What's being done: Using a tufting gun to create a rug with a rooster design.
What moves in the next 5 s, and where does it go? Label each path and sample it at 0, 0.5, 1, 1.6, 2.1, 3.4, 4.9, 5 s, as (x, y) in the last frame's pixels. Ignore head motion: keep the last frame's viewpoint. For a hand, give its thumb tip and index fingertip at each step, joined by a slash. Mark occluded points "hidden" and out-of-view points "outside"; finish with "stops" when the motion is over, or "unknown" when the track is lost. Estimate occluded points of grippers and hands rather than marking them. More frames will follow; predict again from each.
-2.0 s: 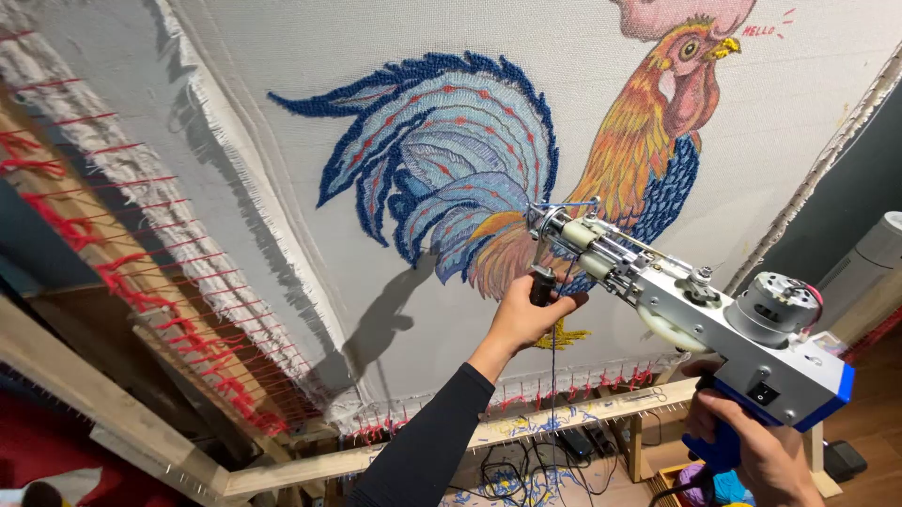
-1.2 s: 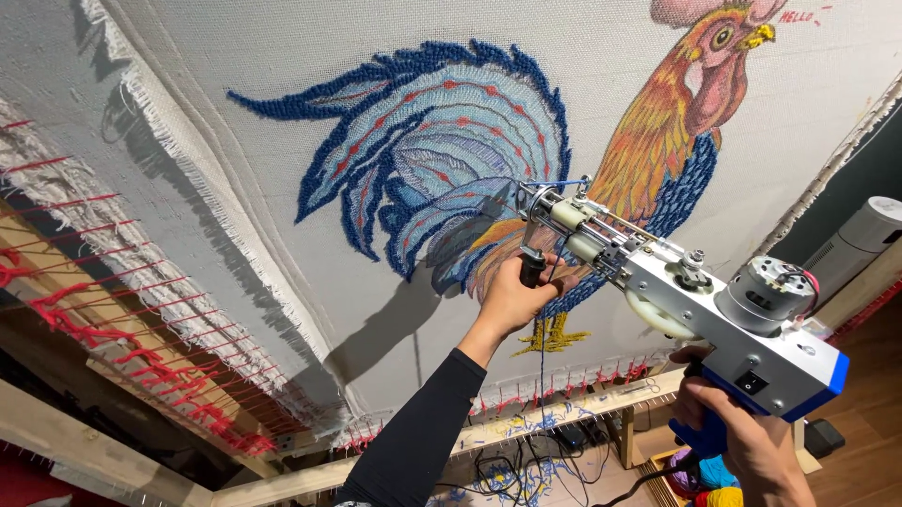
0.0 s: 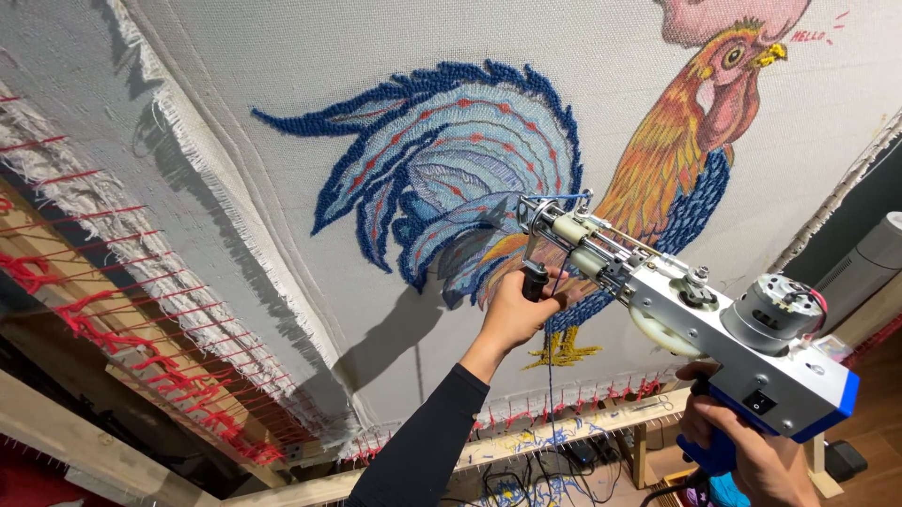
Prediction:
silver and blue tufting gun: (693, 321) (696, 326) (702, 332) (698, 326) (695, 324) (631, 285) (610, 276) (614, 274)
left hand: (574, 299)/(563, 282) (577, 300)/(565, 286) (586, 300)/(573, 287) (585, 296)/(571, 285) (582, 296)/(570, 286) (549, 243)/(552, 246) (530, 245)/(535, 230) (547, 232)/(543, 239)
right hand: (701, 406)/(684, 376) (701, 412)/(685, 380) (711, 415)/(695, 384) (708, 406)/(695, 383) (701, 404)/(689, 376) (633, 366)/(634, 346) (640, 378)/(647, 355) (639, 371)/(648, 349)

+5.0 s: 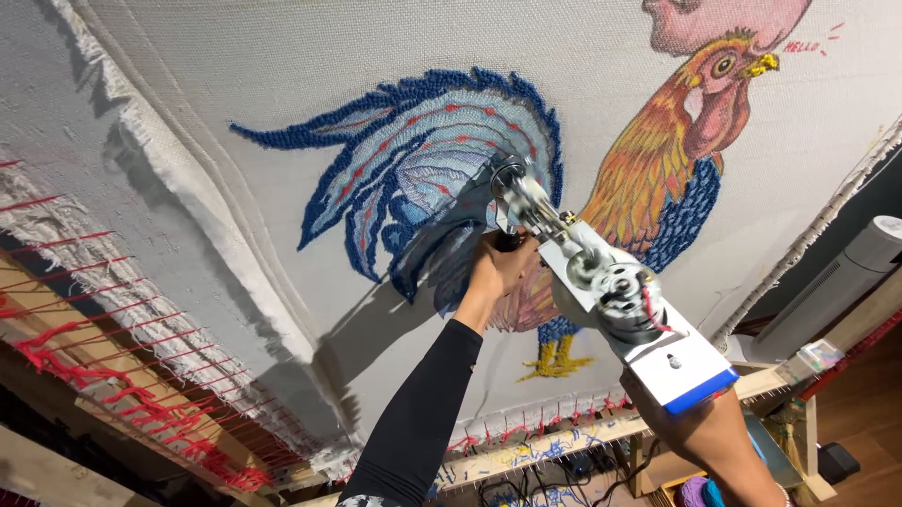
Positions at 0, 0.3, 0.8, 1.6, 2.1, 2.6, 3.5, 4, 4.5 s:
silver and blue tufting gun: (603, 284) (613, 285) (592, 281) (591, 272) (595, 274) (605, 273) (604, 263) (610, 259) (603, 260)
left hand: (536, 241)/(532, 249) (524, 238)/(525, 239) (528, 237)/(527, 237) (520, 218)/(525, 239) (527, 219)/(529, 235) (526, 213)/(530, 234) (522, 205)/(529, 222) (523, 207)/(529, 229) (516, 201)/(524, 218)
right hand: (630, 385)/(639, 361) (622, 384)/(627, 367) (648, 381)/(644, 336) (653, 374)/(647, 325) (651, 375)/(650, 324) (657, 382)/(649, 314) (674, 362)/(660, 300) (666, 356)/(654, 299) (676, 357)/(660, 286)

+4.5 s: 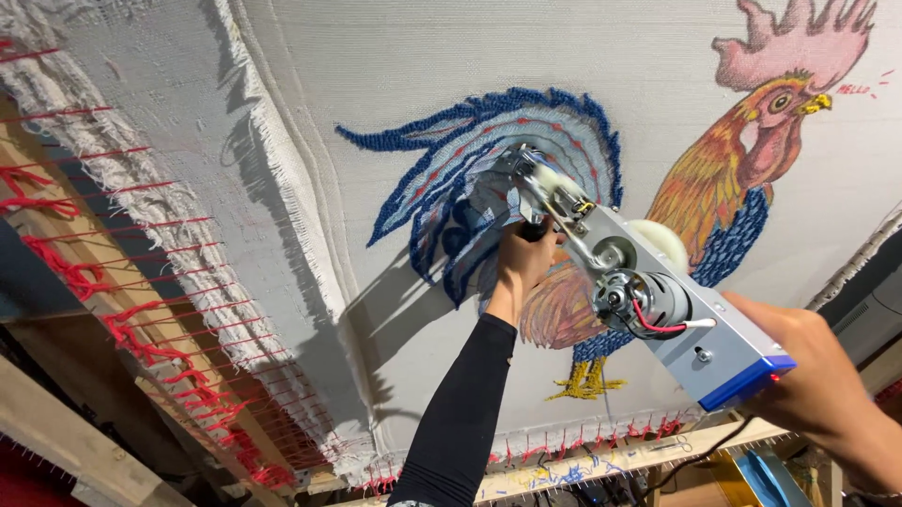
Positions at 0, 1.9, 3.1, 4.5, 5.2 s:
silver and blue tufting gun: (641, 279) (641, 276) (688, 296) (673, 286) (647, 289)
left hand: (554, 218)/(560, 235) (539, 217)/(541, 230) (535, 235)/(522, 238) (528, 231)/(523, 232) (523, 239)/(515, 229)
right hand: (716, 374)/(702, 306) (728, 351)/(712, 274) (788, 301)/(778, 325) (777, 309)/(758, 258) (761, 316)/(724, 252)

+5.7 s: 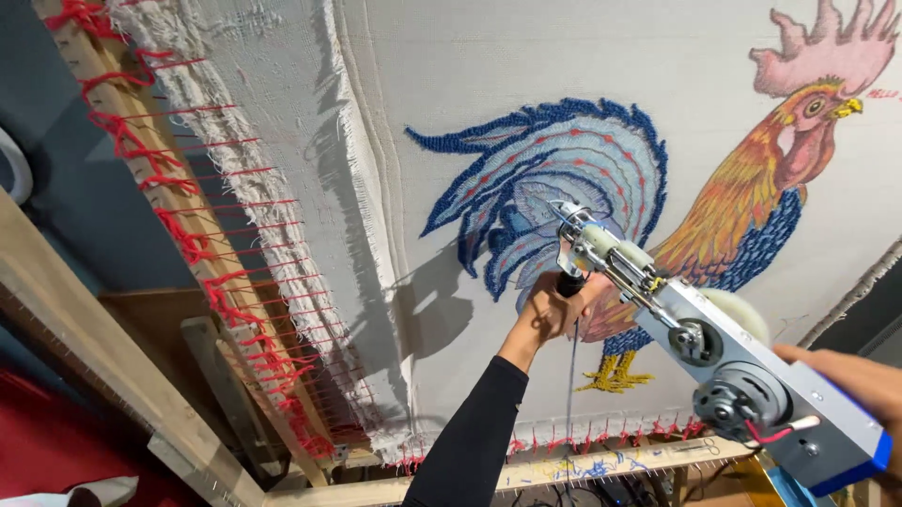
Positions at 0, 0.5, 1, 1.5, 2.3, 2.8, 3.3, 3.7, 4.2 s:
silver and blue tufting gun: (712, 345) (738, 352) (766, 354) (756, 346) (792, 354) (787, 352) (760, 346) (763, 346) (746, 336)
left hand: (606, 281)/(600, 292) (610, 326)/(609, 311) (640, 322)/(643, 322) (633, 317)/(629, 322) (594, 237)/(580, 225) (589, 223)/(586, 218) (593, 231)/(577, 222) (587, 233)/(581, 232) (639, 307)/(636, 291)
right hand: (783, 429)/(772, 351) (763, 442)/(737, 405) (788, 441)/(750, 400) (770, 427)/(741, 396) (791, 438)/(764, 399) (794, 442)/(771, 412) (775, 436)/(748, 395) (776, 436)/(748, 395) (756, 421)/(730, 392)

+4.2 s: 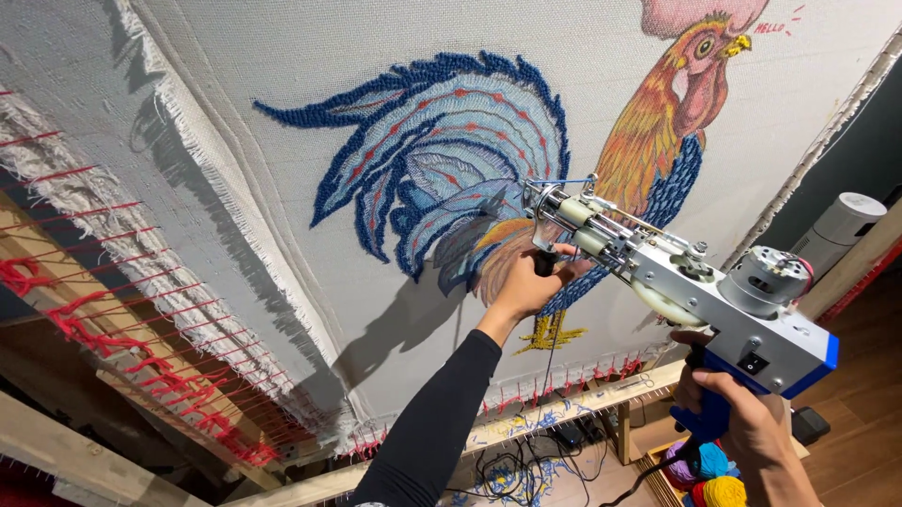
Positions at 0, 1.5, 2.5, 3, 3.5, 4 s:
silver and blue tufting gun: (686, 289) (625, 264) (603, 265) stops
left hand: (580, 272)/(577, 255) (549, 233)/(539, 233) (533, 226)/(534, 225) (514, 218)/(519, 219) (505, 210)/(508, 217) (506, 218)/(506, 223)
right hand: (701, 374)/(676, 346) (625, 339)/(617, 324) (622, 355)/(627, 337) (628, 359)/(636, 337) (633, 362)/(640, 339) (645, 357)/(642, 319)

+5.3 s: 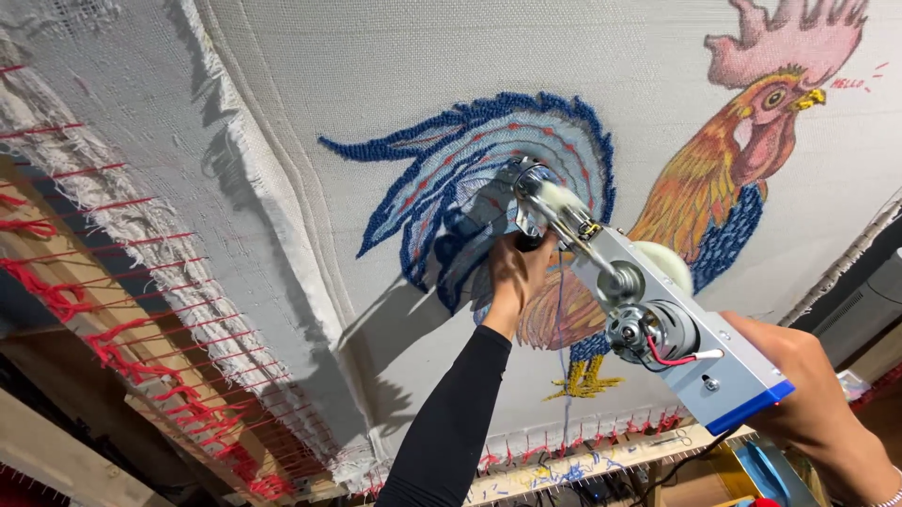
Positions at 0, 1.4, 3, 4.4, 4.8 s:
silver and blue tufting gun: (645, 296) (643, 292) (659, 288) (718, 327) (754, 333)
left hand: (554, 230)/(544, 257) (539, 227)/(531, 250) (532, 233)/(533, 242) (551, 319)/(568, 308) (591, 328)/(602, 316)
right hand: (704, 378)/(699, 332) (704, 369)/(702, 307) (742, 327)/(711, 261) (740, 399)/(745, 381) (771, 427)/(759, 401)

